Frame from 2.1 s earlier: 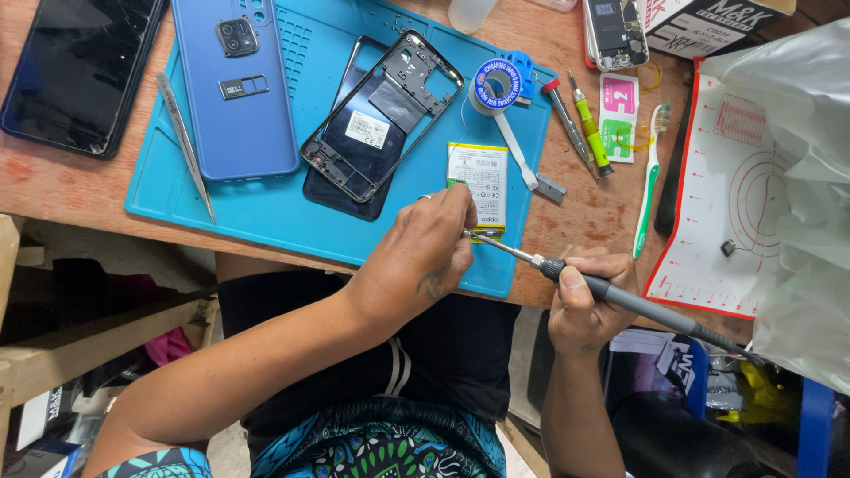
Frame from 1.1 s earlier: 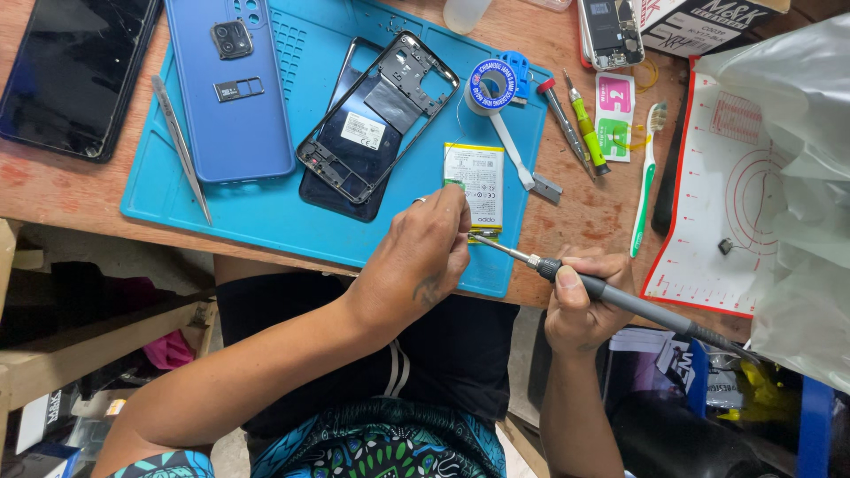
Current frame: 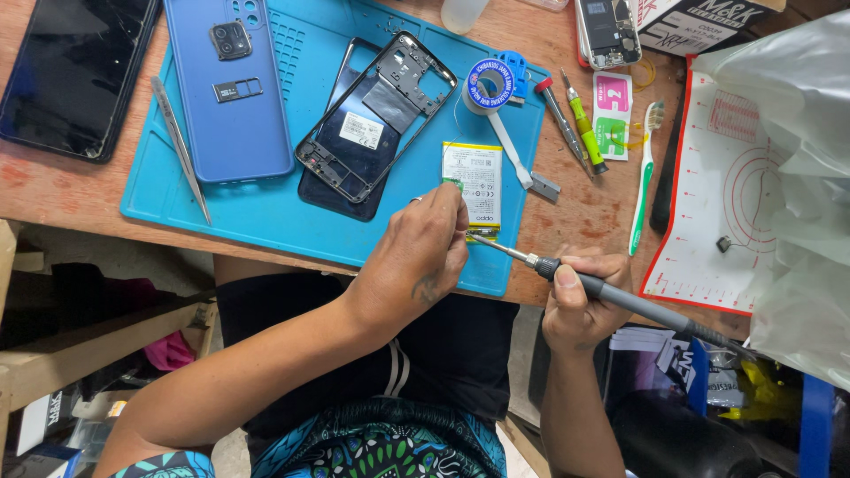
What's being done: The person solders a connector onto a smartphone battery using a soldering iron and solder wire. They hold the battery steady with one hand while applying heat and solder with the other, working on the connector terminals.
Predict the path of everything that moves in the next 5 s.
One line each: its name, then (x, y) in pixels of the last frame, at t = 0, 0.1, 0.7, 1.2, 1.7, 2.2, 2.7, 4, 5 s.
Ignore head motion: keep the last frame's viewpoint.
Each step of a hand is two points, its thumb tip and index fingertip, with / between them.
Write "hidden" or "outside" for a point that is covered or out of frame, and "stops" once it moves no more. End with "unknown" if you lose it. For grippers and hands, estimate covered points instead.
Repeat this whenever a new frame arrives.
grey soldering iron: (602, 289) (602, 290) (612, 289) (625, 283) (628, 278) (658, 196) (618, 169) (610, 179) (604, 181)
white and yellow phone battery: (471, 189) (472, 189) (472, 189) (472, 189) (468, 178) (466, 127) (471, 117) stops
black phone midframe: (376, 117) (376, 117) (376, 117) (361, 104) (357, 103) (354, 88) stops
blue solder wire spool: (487, 85) (487, 85) (487, 85) (487, 85) (487, 85) (475, 45) (484, 38) stops
left hand: (461, 237)/(455, 224) (460, 238)/(453, 224) (455, 220)/(448, 210) (432, 195)/(428, 175) (452, 217)/(450, 171) (453, 166)/(447, 130) (458, 161)/(451, 150) stops
right hand: (566, 269)/(579, 271) (565, 268)/(579, 270) (580, 269)/(594, 268) (609, 269)/(617, 265) (616, 265)/(623, 259) (649, 187)/(649, 185) (602, 159)/(604, 155) (583, 171)/(588, 167) (583, 171)/(589, 171)

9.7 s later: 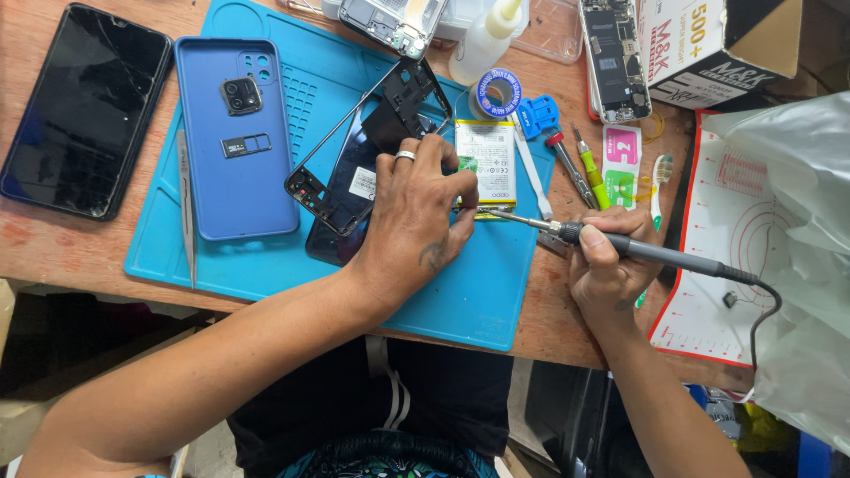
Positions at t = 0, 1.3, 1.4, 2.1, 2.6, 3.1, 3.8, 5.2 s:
grey soldering iron: (616, 244) (614, 239) (614, 240) (616, 230) (617, 231) (618, 229) (618, 225) (620, 238)

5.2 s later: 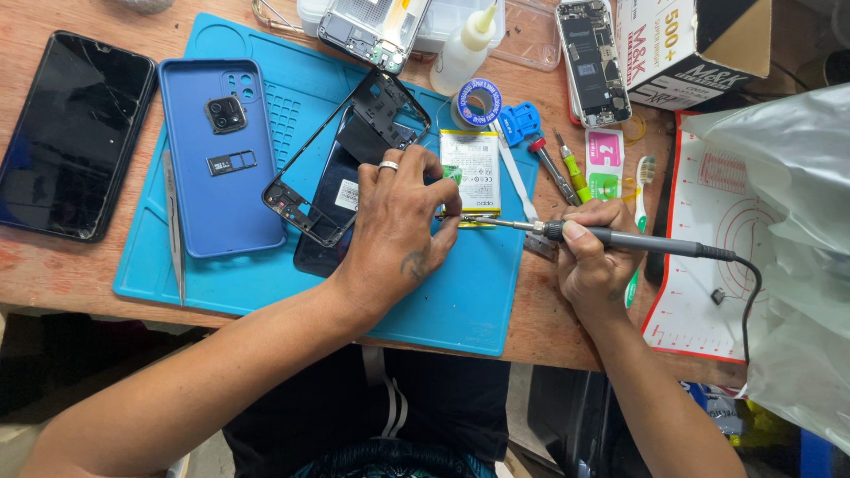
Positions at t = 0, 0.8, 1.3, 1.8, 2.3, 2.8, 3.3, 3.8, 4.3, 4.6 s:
grey soldering iron: (599, 236) (599, 236) (599, 235) (598, 234) (598, 234) (604, 233) (607, 228) (622, 224) stops
left hand: (455, 224)/(452, 214) (456, 225)/(452, 212) (456, 225)/(452, 212) (457, 225)/(452, 214) (456, 224)/(452, 213) (455, 225)/(453, 213) (451, 222)/(455, 216) (442, 233)/(457, 232) (438, 246)/(457, 239) (445, 237)/(446, 221)
right hand: (571, 226)/(584, 227) (571, 225)/(583, 228) (569, 224)/(582, 226) (572, 225)/(582, 227) (570, 225)/(581, 225) (581, 227)/(593, 225) (590, 222)/(603, 218) (606, 217)/(614, 216) stops

